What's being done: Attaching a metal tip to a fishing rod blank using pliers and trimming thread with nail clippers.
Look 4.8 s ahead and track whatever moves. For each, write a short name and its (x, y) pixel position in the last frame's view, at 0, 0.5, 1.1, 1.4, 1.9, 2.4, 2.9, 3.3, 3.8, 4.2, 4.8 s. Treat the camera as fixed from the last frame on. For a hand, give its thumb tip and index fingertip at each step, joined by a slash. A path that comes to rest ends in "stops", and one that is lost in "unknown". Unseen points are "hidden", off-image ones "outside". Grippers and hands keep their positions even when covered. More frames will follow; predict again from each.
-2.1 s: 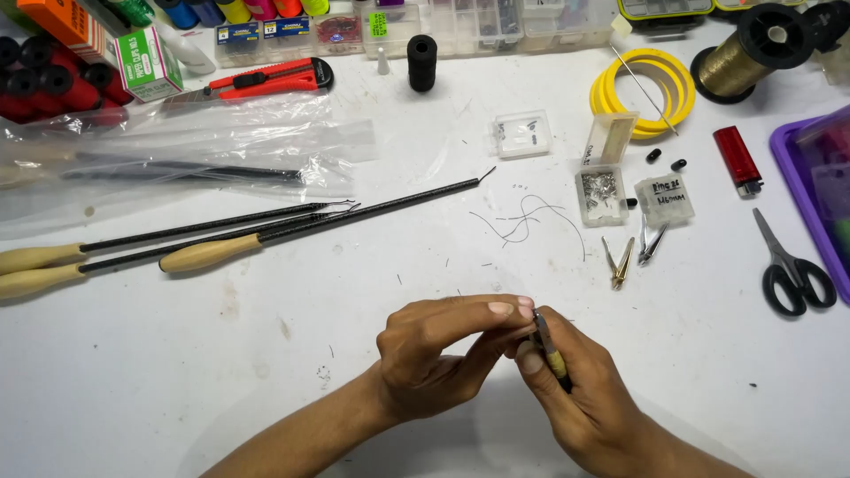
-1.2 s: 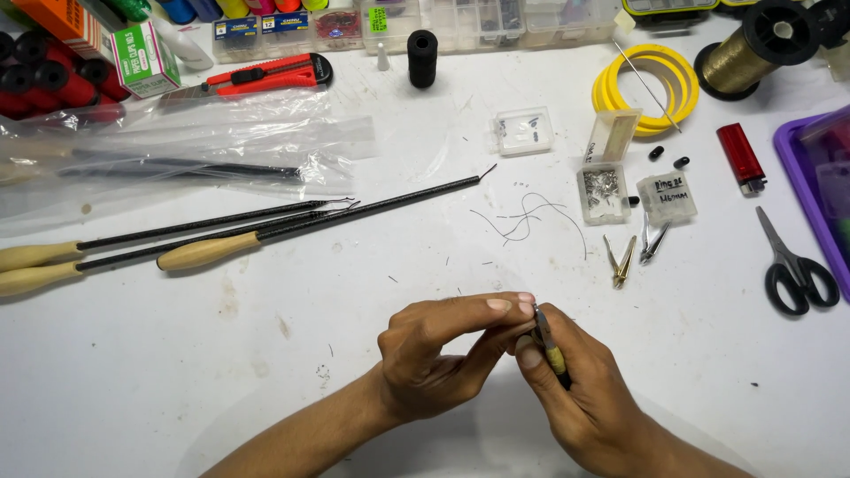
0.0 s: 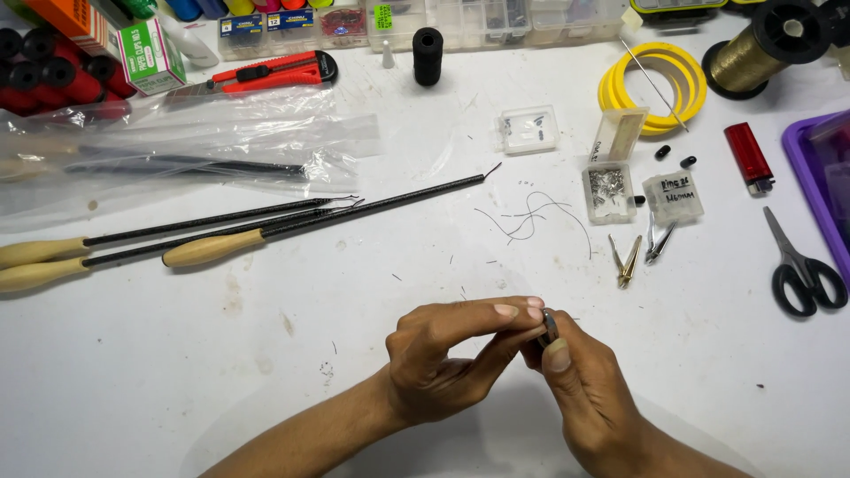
small pliers with yellow and black handles: (551, 335) (553, 335) (564, 338) (545, 338) (533, 331) (536, 287) (569, 219) (637, 216) (628, 224) (585, 242) (556, 295)
left hand: (533, 328)/(509, 315) (537, 331)/(509, 313) (537, 317)/(505, 267) (531, 300)/(518, 265) (523, 290)/(520, 280) (525, 247)/(523, 238) (569, 177)/(566, 172) (649, 183)/(639, 175) (638, 187)/(629, 172) (581, 190)/(580, 182) (518, 174)/(525, 167)
right hand: (553, 346)/(514, 358) (558, 349)/(511, 338) (543, 332)/(530, 364) (510, 339)/(525, 364) (486, 347)/(532, 357) (489, 304)/(537, 316) (529, 223)/(559, 240) (601, 208)/(611, 227) (592, 220)/(600, 234) (557, 250)/(574, 265) (515, 302)/(552, 318)

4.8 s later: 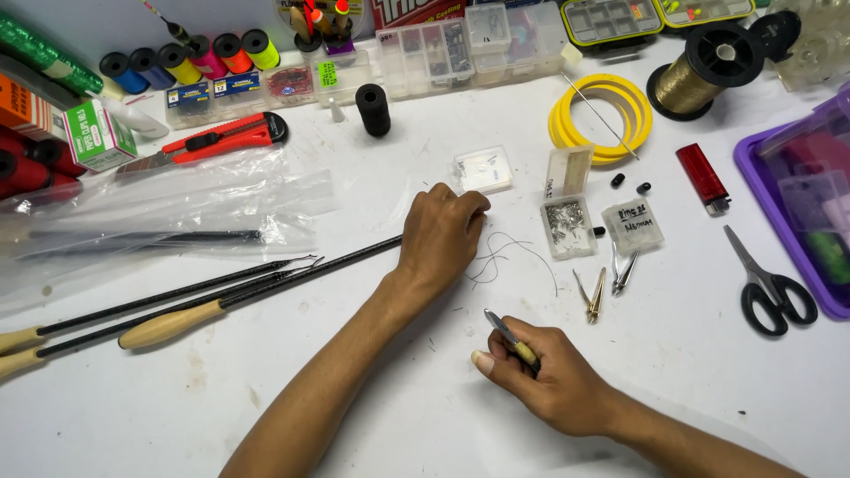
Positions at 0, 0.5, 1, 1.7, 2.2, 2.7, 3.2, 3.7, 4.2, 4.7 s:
small pliers with yellow and black handles: (518, 347) (518, 345) (529, 347) (526, 367) stops
left hand: (477, 216)/(483, 208) (470, 214)/(483, 210) (488, 202)/(487, 193) (543, 213)/(561, 222) (536, 215)/(578, 205) (560, 213)/(582, 200) (532, 211)/(567, 210) (552, 216)/(577, 212) (547, 213)/(576, 216) (585, 209)/(602, 195)

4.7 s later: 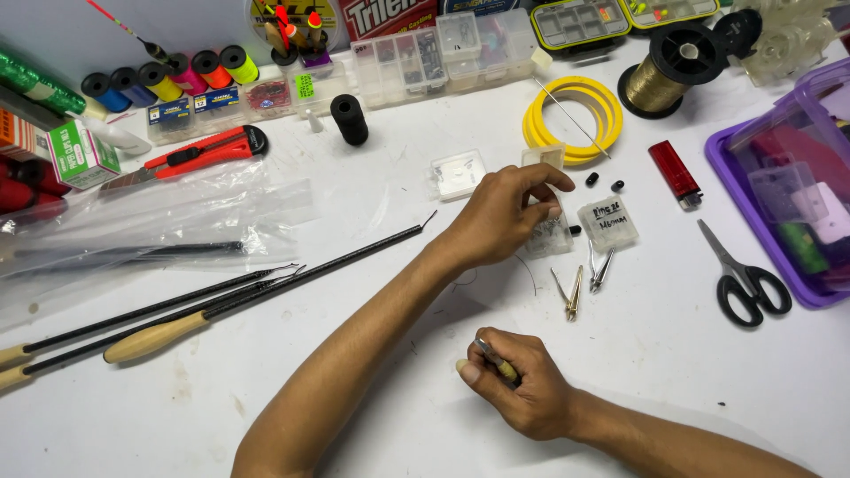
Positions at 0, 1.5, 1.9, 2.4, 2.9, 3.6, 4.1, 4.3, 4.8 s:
small pliers with yellow and black handles: (502, 365) (514, 324) (524, 314) (515, 330) (522, 330) (514, 309) (512, 313) (517, 329) (488, 377)
left hand: (557, 208)/(571, 194) (435, 314)/(451, 282) (450, 326)/(449, 293) (445, 335)/(441, 291) (445, 331)/(443, 295) (451, 349)/(442, 325) (447, 344)/(424, 338) (431, 360)/(404, 362) (436, 378)/(416, 380)
right hand: (465, 364)/(499, 379) (476, 297)/(473, 288) (486, 299)/(471, 296) (470, 326)/(455, 318) (472, 325)/(467, 318) (480, 317)/(465, 323) (477, 327)/(472, 336) (481, 341)/(470, 335) (462, 381)/(446, 379)

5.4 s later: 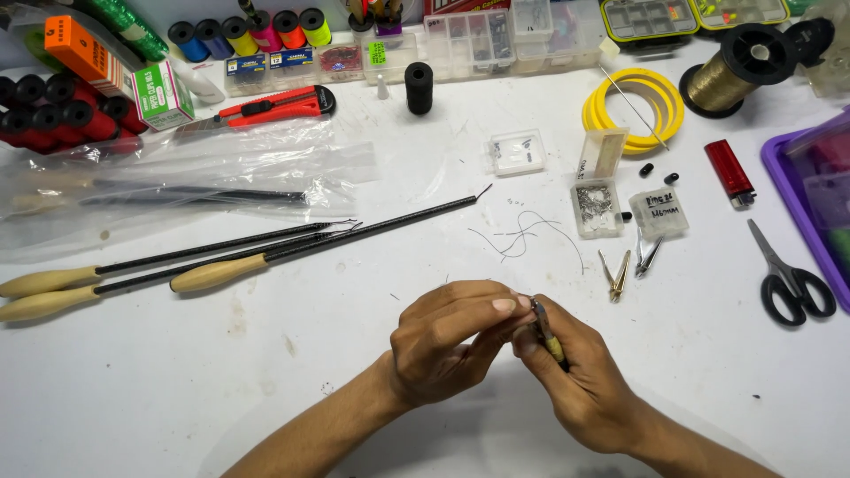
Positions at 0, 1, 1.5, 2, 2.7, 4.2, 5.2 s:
small pliers with yellow and black handles: (550, 337) (552, 337) (551, 335) (553, 336) (559, 341) (555, 291) (621, 240)
left hand: (520, 315)/(504, 308) (519, 314)/(502, 305) (522, 316)/(497, 300) (525, 314)/(496, 297) (530, 319)/(497, 296) (547, 251)/(541, 244) (625, 208)/(614, 198)
right hand: (524, 333)/(524, 356) (526, 330)/(518, 346) (527, 330)/(513, 340) (526, 327)/(509, 333) (529, 326)/(532, 349) (513, 298)/(551, 317) (582, 225)/(595, 244)

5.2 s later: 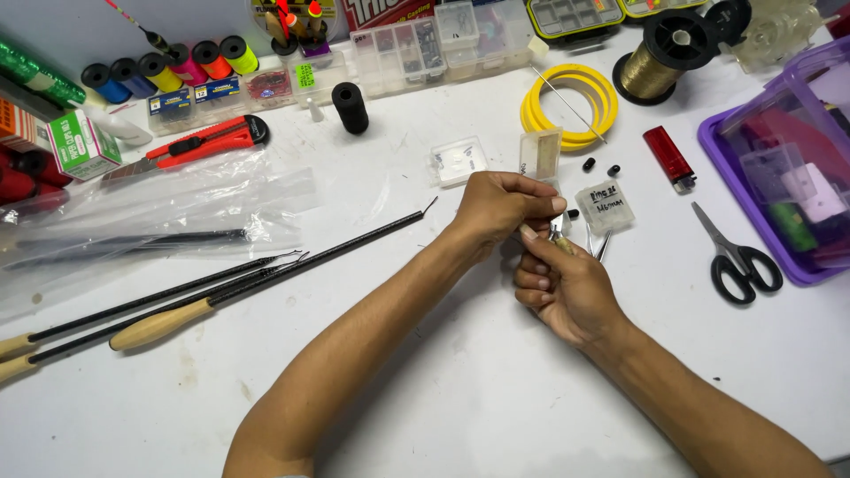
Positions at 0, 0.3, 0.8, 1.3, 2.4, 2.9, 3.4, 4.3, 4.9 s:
small pliers with yellow and black handles: (560, 242) (556, 240) (554, 246) (552, 244) (647, 194) (653, 197) (654, 213) (643, 248) (643, 248)
left hand: (564, 207)/(555, 197) (559, 207)/(545, 197) (549, 209)/(541, 193) (472, 205)/(473, 189) outside unknown
right hand: (522, 231)/(537, 248) (521, 232)/(534, 249) (519, 242)/(532, 257) (522, 246)/(527, 264) (653, 185)/(635, 182) (646, 194)/(660, 190) (647, 195)/(670, 194) (554, 275)/(576, 272) (553, 226)/(553, 215)

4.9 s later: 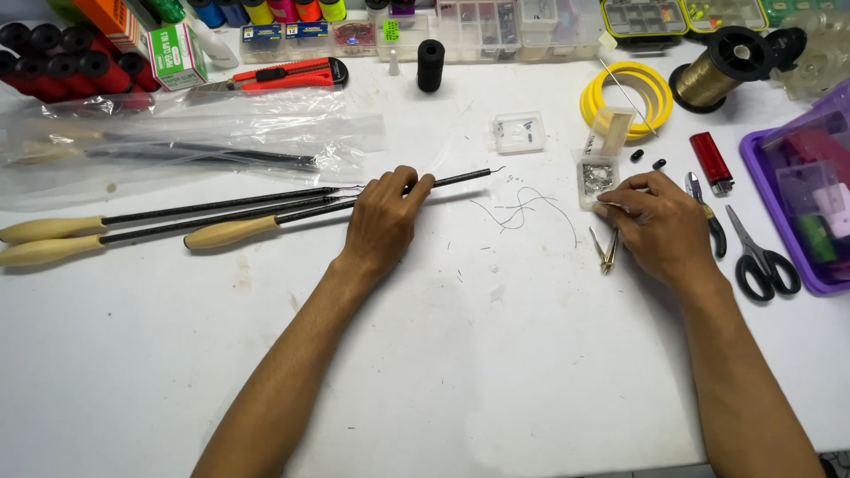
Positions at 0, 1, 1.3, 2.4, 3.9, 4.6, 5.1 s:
black fishing rod with wooden handle: (340, 206) (354, 307) (388, 356) (345, 398) (502, 270) (546, 212) (650, 218)
left hand: (390, 194)/(423, 183) (439, 272)/(462, 270) (451, 323)/(458, 311) (433, 356)/(443, 337) (538, 335)/(525, 317) (482, 262)/(476, 243) (407, 245)/(431, 215)
right hand: (603, 206)/(604, 195) (537, 255)/(523, 241) (530, 271)/(511, 260) (543, 283)/(528, 274) (531, 326)/(536, 294) (606, 254)/(586, 242) (794, 190)/(765, 202)

